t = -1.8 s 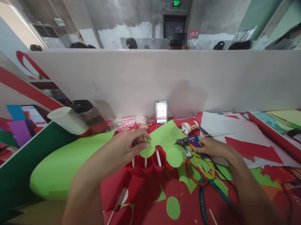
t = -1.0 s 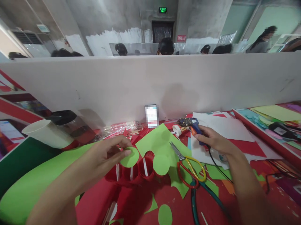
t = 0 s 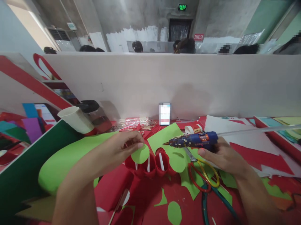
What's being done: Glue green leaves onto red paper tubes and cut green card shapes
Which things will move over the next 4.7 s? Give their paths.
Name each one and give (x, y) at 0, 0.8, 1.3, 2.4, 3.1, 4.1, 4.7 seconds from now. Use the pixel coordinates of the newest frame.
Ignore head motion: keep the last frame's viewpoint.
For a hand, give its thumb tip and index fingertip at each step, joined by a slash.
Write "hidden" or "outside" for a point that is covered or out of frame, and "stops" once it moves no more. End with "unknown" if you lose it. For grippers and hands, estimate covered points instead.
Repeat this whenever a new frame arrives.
blue hot glue gun: (200, 140) (188, 144) (187, 147) (188, 145) (190, 143) (194, 143) (196, 143)
green paper circle: (140, 154) (141, 161) stops
left hand: (145, 144)/(141, 150) (145, 150)/(149, 155) (144, 152)/(147, 157) (142, 150)/(147, 156) stops
right hand: (196, 150)/(191, 144) (183, 150)/(177, 148) (180, 152)/(183, 158) (182, 148)/(186, 156) (183, 147)/(188, 155) (187, 147)/(195, 157) (190, 148)/(198, 157)

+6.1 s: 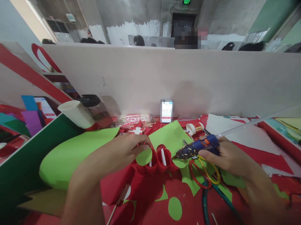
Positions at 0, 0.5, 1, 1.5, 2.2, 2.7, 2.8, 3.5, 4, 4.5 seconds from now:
blue hot glue gun: (201, 146) (201, 148) (199, 149) (197, 150) (202, 145) (198, 151) (199, 151) (196, 151) stops
right hand: (196, 151)/(207, 161) (195, 154)/(206, 163) (194, 156)/(201, 162) (190, 157)/(195, 162) (198, 152)/(206, 160) (193, 159)/(191, 157) (193, 159)/(189, 155) (190, 157)/(194, 158) stops

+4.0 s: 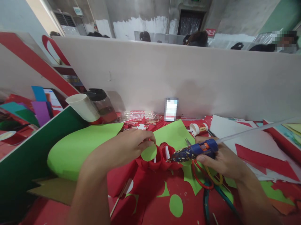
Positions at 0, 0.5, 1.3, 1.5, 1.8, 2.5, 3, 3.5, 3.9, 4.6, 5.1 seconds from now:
blue hot glue gun: (199, 150) (201, 151) (197, 149) (197, 149) (196, 148) (194, 145) (194, 144) (195, 142) (199, 140) (203, 140) (207, 141)
right hand: (194, 155)/(197, 157) (196, 157)/(199, 157) (191, 154)/(195, 157) (191, 155)/(194, 156) (190, 154)/(193, 155) (188, 149)/(191, 152) (187, 148)/(190, 152) (188, 146)/(189, 148) (192, 143)/(193, 148) (197, 144)/(197, 147) (201, 146)/(203, 152)

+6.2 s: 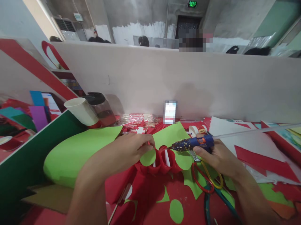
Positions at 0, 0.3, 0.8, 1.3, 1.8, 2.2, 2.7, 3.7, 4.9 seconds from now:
blue hot glue gun: (198, 143) (197, 144) (200, 150) (204, 147) (202, 143) (201, 145) (199, 147) hidden (201, 145)
green paper circle: (148, 157) (148, 157) (148, 156) (148, 157) (148, 157) (148, 157) (148, 156) (148, 157) (170, 162)
left hand: (147, 147)/(152, 152) (148, 147)/(152, 152) (149, 147)/(153, 152) (148, 147)/(152, 152) (148, 147)/(153, 153) (147, 148)/(154, 152) (147, 147)/(152, 152) (149, 147)/(154, 152) (170, 151)/(165, 156)
right hand: (191, 147)/(189, 150) (191, 147)/(191, 153) (195, 154)/(194, 160) (200, 152)/(198, 157) (197, 148)/(196, 155) (194, 148)/(192, 153) (193, 151)/(194, 157) unknown

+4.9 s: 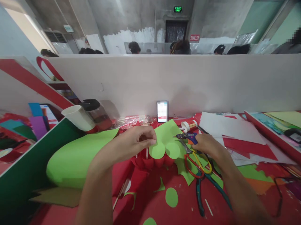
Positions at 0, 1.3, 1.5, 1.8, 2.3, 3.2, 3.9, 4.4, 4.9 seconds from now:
blue hot glue gun: (189, 137) (192, 141) (196, 140) stops
left hand: (157, 141)/(153, 146) (159, 142)/(157, 146) (160, 142)/(158, 146) (157, 139)/(157, 142) (159, 157)/(158, 146) (163, 154)/(157, 149) (162, 156)/(156, 150) (161, 152)/(156, 152) (157, 145)/(153, 152)
right hand: (194, 146)/(197, 144) (198, 142)/(200, 142) (187, 137)/(186, 135) (164, 148)/(163, 135) (159, 158)/(158, 138) (161, 148)/(160, 138) (162, 146)/(160, 139) (161, 147)/(159, 140) (160, 151)/(158, 141)

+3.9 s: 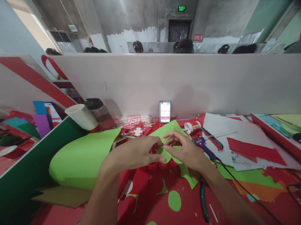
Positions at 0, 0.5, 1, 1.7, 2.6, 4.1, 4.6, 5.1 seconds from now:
row of red paper tubes: (156, 167) (156, 167) (156, 167) (156, 167) (156, 167) (152, 150) (145, 146) (145, 147)
left hand: (166, 158)/(160, 152) (165, 154)/(160, 154) (161, 147)/(157, 153) (148, 148)/(151, 155) (137, 121)/(135, 121) (138, 140)/(135, 133) (135, 139)/(129, 130) (134, 140)/(128, 132)
right hand: (166, 147)/(164, 140) (165, 149)/(163, 141) (164, 153)/(162, 142) (161, 156)/(159, 145) (169, 152)/(165, 141) (168, 145)/(171, 138) (157, 144)/(162, 140) unknown

